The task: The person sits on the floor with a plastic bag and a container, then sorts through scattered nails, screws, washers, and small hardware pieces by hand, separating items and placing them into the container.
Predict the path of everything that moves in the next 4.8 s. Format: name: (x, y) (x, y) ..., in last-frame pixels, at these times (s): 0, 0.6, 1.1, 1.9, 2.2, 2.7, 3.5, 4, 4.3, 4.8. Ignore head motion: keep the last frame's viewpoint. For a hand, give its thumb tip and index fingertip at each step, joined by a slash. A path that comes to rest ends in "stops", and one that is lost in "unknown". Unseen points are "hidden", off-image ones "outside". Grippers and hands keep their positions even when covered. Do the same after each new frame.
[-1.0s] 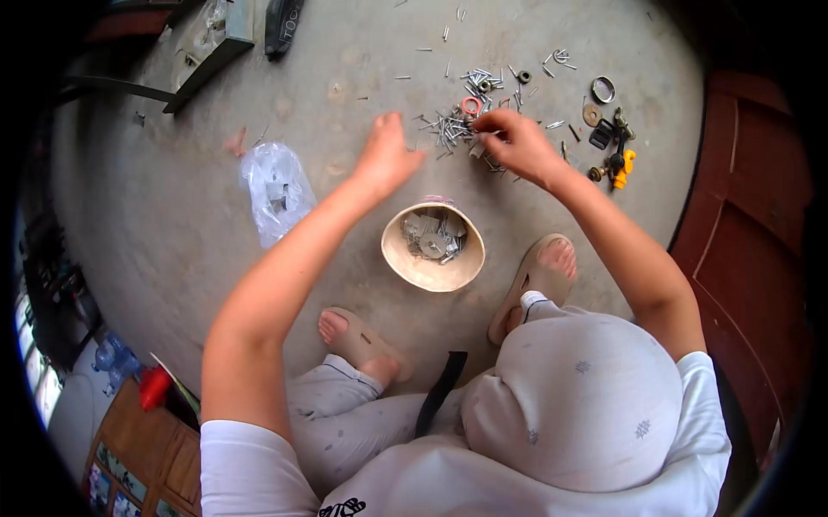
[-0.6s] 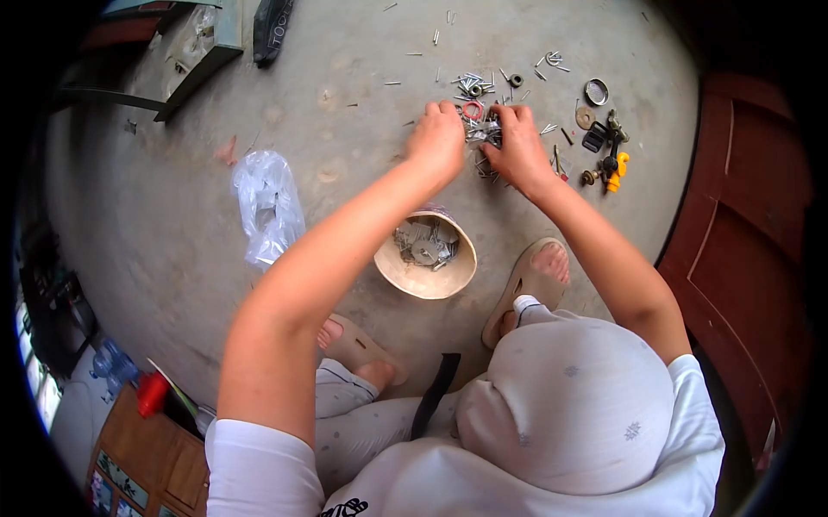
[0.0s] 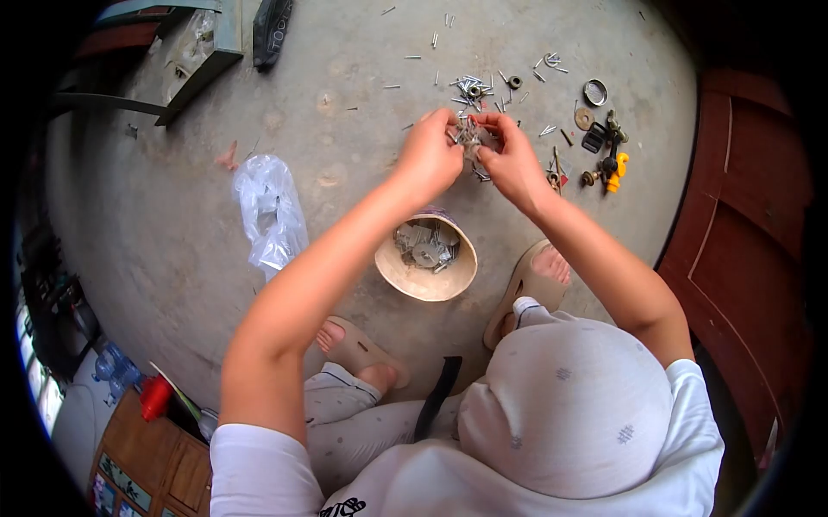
handful of nails and small hardware: (467, 134) (427, 259) hidden hidden hidden hidden hidden hidden hidden hidden
long dark nail: (556, 160) (556, 160) (556, 160) (556, 157) (447, 246) hidden hidden hidden hidden hidden
large rusty washer: (583, 119) (583, 119) (583, 119) (583, 119) (583, 119) (583, 119) (583, 119) (582, 114) (564, 139) (561, 151)
left hand: (458, 146)/(454, 123) (414, 269)/(419, 237) (430, 239)/(432, 230) (411, 226)/(416, 219) (393, 207)/(396, 204) (389, 206)/(392, 204) (380, 196)/(381, 193) stops
right hand: (479, 150)/(475, 120) (458, 253)/(442, 236) (564, 166)/(572, 168) (550, 169)/(554, 170) (458, 263)/(462, 246) (552, 190)/(556, 174) (569, 141)/(571, 134) (584, 125)/(590, 118) (569, 140)/(577, 130) (556, 157)/(561, 147)

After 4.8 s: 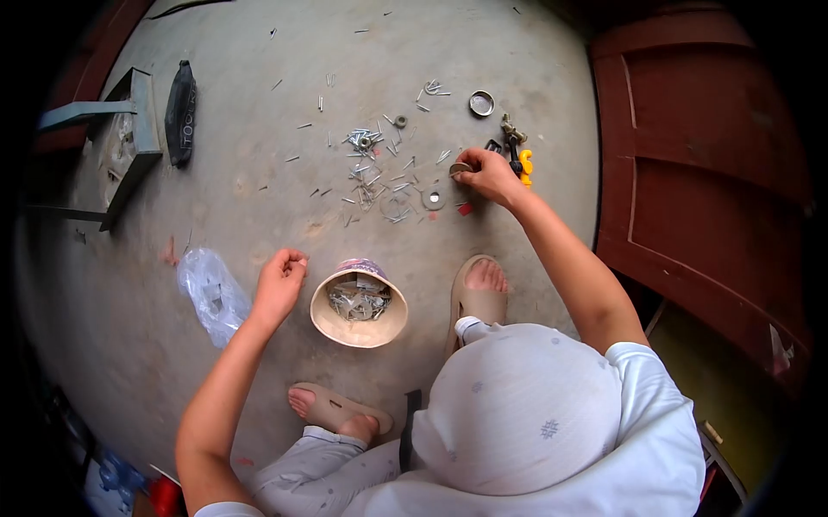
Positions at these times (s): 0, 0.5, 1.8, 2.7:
large rusty washer: (461, 171) (370, 302) hidden hidden
shiny metal ring: (481, 103) (481, 103) (503, 134) (495, 136)
left hand: (303, 262)/(306, 260) (306, 262)/(308, 262) (285, 253)/(284, 251) (175, 273)/(170, 266)
right hand: (457, 178)/(460, 166) (379, 311)/(360, 294) (499, 139)/(506, 112) (443, 155)/(430, 139)

